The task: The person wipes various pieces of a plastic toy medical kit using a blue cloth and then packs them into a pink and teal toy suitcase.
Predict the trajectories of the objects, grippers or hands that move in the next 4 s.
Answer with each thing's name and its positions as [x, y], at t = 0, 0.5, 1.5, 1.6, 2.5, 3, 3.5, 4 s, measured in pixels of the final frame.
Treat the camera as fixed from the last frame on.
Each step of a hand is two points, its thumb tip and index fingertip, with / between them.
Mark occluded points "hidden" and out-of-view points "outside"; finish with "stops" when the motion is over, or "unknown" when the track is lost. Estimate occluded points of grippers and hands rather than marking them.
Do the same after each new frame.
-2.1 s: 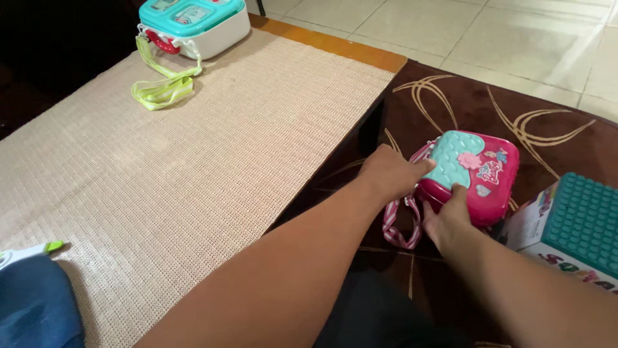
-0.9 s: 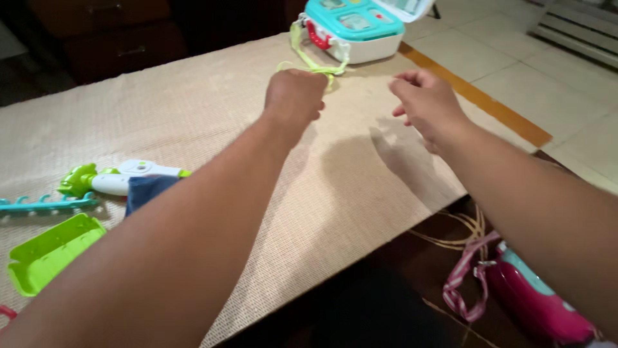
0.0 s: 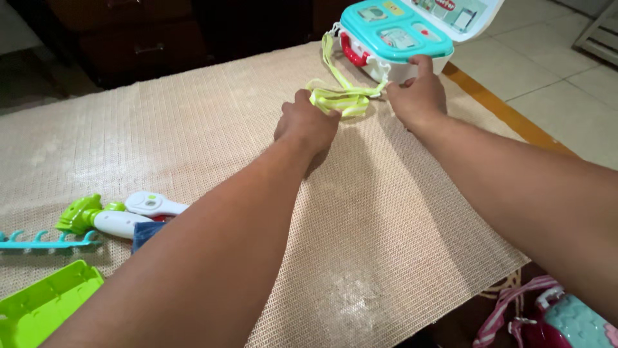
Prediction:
white toy doctor case with red handle and green strap: [398, 43] [402, 33] [426, 79] [437, 92] [408, 134] [410, 149] [398, 148] [404, 153]
teal inner lid with stickers: [396, 29] [395, 26] [414, 75] [425, 89] [390, 140] [391, 162] [389, 167] [402, 173]
left hand: [338, 113]/[304, 94] [335, 116]/[302, 93] [341, 131]/[312, 108] [352, 141]/[318, 110] [285, 247]/[301, 247] outside [265, 212]/[244, 211] [359, 174]/[323, 161]
right hand: [389, 85]/[413, 60] [392, 79]/[411, 60] [469, 144]/[470, 131] [489, 169]/[485, 153] [473, 230]/[464, 208] [459, 231]/[463, 212] [466, 242]/[471, 217] [485, 231]/[492, 226]

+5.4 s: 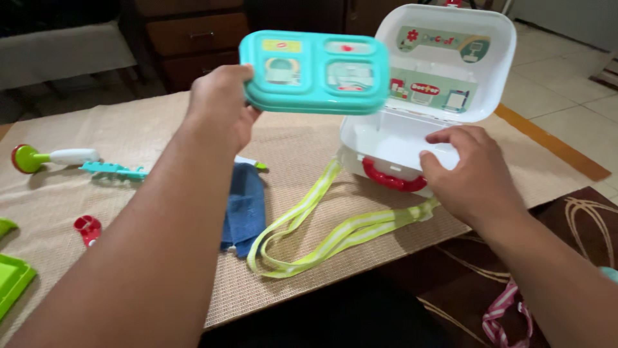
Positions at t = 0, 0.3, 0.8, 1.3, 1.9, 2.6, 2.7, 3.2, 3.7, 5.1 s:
white toy doctor case with red handle and green strap: [415, 126] [410, 124] [406, 125] [403, 127] [401, 127] [397, 135] stops
teal inner lid with stickers: [315, 72] [263, 101] [278, 118] [271, 124] stops
blue cloth: [245, 208] [245, 208] [245, 208] [245, 208] [239, 204] [244, 203] [245, 200] [240, 198] [230, 201] [242, 138]
left hand: [247, 66]/[251, 69] [212, 101]/[212, 103] [233, 109]/[231, 111] [219, 141]/[214, 139] [224, 196]/[198, 184] [226, 178]/[213, 179] [220, 174]/[217, 175] [204, 163]/[221, 176] [211, 167]/[221, 176] [233, 158]/[235, 145]
right hand: [425, 157]/[432, 141] [375, 160]/[381, 145] [359, 164]/[361, 159] [352, 171]/[357, 158] [352, 166]/[359, 145] [264, 208]/[264, 192] [255, 192]/[259, 170] [224, 158]/[216, 153] [231, 145]/[231, 152] [255, 166]/[240, 151]

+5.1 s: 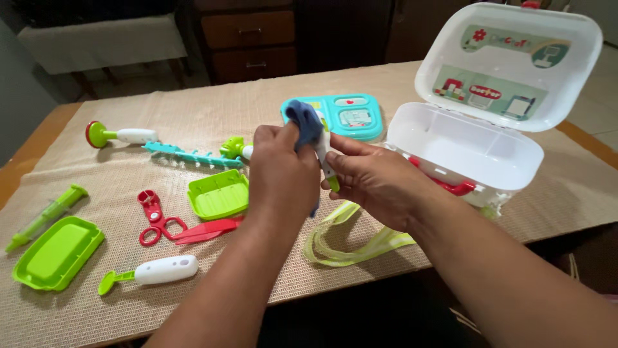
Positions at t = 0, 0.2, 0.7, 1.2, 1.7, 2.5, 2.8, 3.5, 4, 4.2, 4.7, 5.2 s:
blue cloth: [305, 128] [337, 149] [336, 138] [306, 151] [281, 163] [305, 167] [320, 186] [314, 171] [312, 161] [324, 180] [321, 175] [291, 154]
white toy thermometer with green tip: [325, 155] [347, 135] [354, 169] [312, 186] [287, 191] [267, 193] [279, 180] [285, 167] [304, 170] [311, 164] [313, 164] [302, 188]
left hand: [308, 144]/[308, 131] [335, 164]/[335, 146] [338, 149]/[338, 135] [303, 169]/[302, 145] [278, 177]/[281, 164] [298, 187]/[293, 159] [313, 203]/[311, 183] [306, 189]/[305, 162] [308, 181]/[306, 159] [313, 194]/[317, 184] [312, 185]/[318, 171] [289, 162]/[293, 144]
right hand: [329, 153]/[311, 138] [350, 142]/[333, 131] [352, 145]/[335, 133] [321, 183]/[314, 186] [304, 196]/[298, 204] [314, 176]/[289, 173] [330, 142]/[296, 167] [320, 182]/[304, 168] [320, 176]/[316, 160] [330, 171]/[323, 160] [326, 164]/[325, 151] [324, 178]/[311, 170]

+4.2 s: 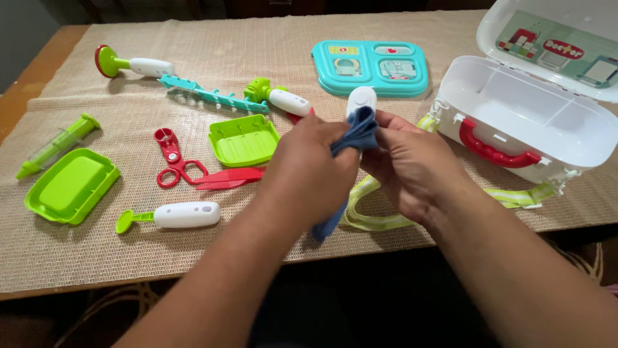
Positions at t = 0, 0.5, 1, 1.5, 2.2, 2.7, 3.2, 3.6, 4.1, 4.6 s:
blue cloth: [356, 135] [355, 130] [323, 103] [297, 103] [332, 112] [338, 108] [328, 172] [327, 127] [338, 130] [310, 137]
white toy thermometer with green tip: [361, 108] [364, 107] [353, 132] [340, 138] [342, 157] [349, 148] [352, 125] [351, 122] [355, 140] [355, 151]
left hand: [347, 148]/[351, 138] [347, 138]/[353, 124] [323, 111]/[328, 91] [297, 114]/[301, 97] [323, 131]/[326, 102] [338, 123]/[339, 98] [328, 148]/[341, 146] [336, 111]/[337, 117] [342, 135]/[338, 129] [320, 114]/[324, 127]
right hand: [366, 125]/[358, 113] [363, 117]/[361, 103] [361, 131]/[345, 122] [346, 138]/[332, 129] [338, 127]/[326, 124] [352, 118]/[337, 113] [361, 111]/[349, 111] [359, 121]/[349, 112] [362, 129]/[354, 126] [367, 145]/[350, 129]

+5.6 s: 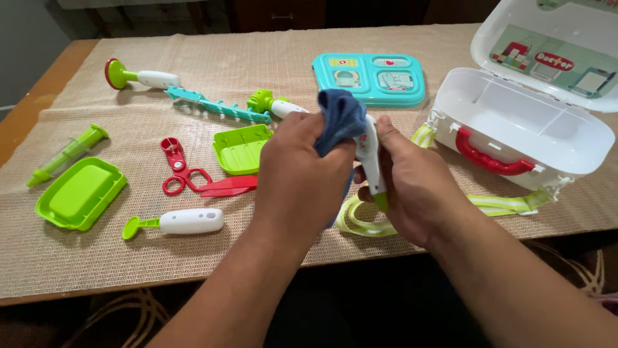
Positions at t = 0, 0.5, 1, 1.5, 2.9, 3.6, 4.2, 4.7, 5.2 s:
blue cloth: [340, 124] [346, 178] [329, 165] [354, 144] [331, 160] [376, 157] [340, 164] [317, 187] [318, 190]
white toy thermometer with green tip: [372, 159] [382, 133] [376, 141] [372, 126] [364, 147] [375, 140] [410, 140] [501, 91] [502, 115]
left hand: [354, 144]/[350, 137] [347, 188]/[350, 181] [337, 170]/[335, 153] [351, 160]/[357, 132] [342, 137]/[343, 148] [375, 175]/[373, 151] [346, 129]/[350, 141] [322, 154]/[324, 163] [321, 160]/[322, 167]
right hand: [386, 120]/[353, 141] [411, 111]/[375, 117] [405, 121]/[374, 123] [366, 135]/[357, 128] [379, 131]/[376, 116] [389, 126]/[358, 119] [414, 128]/[396, 123] [495, 90]/[496, 80] [464, 132]/[460, 127]

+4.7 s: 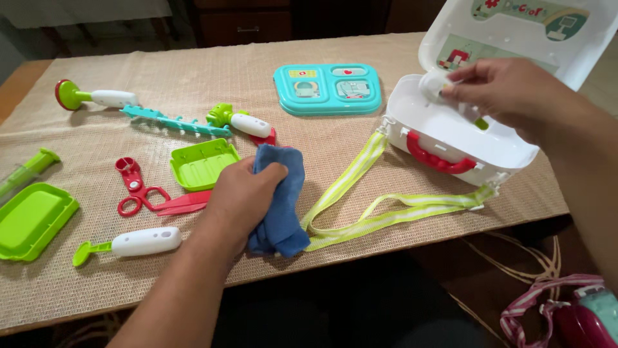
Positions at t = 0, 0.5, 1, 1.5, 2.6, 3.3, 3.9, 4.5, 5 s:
blue cloth: [280, 201] [282, 204] [280, 203] [260, 197] [267, 199] [295, 155] [285, 151] [287, 165] [276, 166]
white toy thermometer with green tip: [449, 95] [450, 118] [452, 147] stops
toy otoscope with green head and white handle: [239, 121] [239, 121] [239, 121] [228, 123] [285, 162] [316, 164] [315, 162] [317, 162] [312, 157]
left hand: [282, 168]/[286, 177] [282, 174]/[285, 180] [281, 170]/[286, 176] [251, 160]/[259, 160] [240, 152]/[256, 148] [298, 176]/[296, 141] [291, 162]/[285, 158] [293, 160]/[295, 155] [279, 155]/[279, 157]
right hand: [444, 94]/[446, 84] [423, 134]/[420, 130] [388, 84]/[387, 74] [248, 132]/[256, 113] [291, 177]/[297, 154] [305, 174]/[316, 144] stops

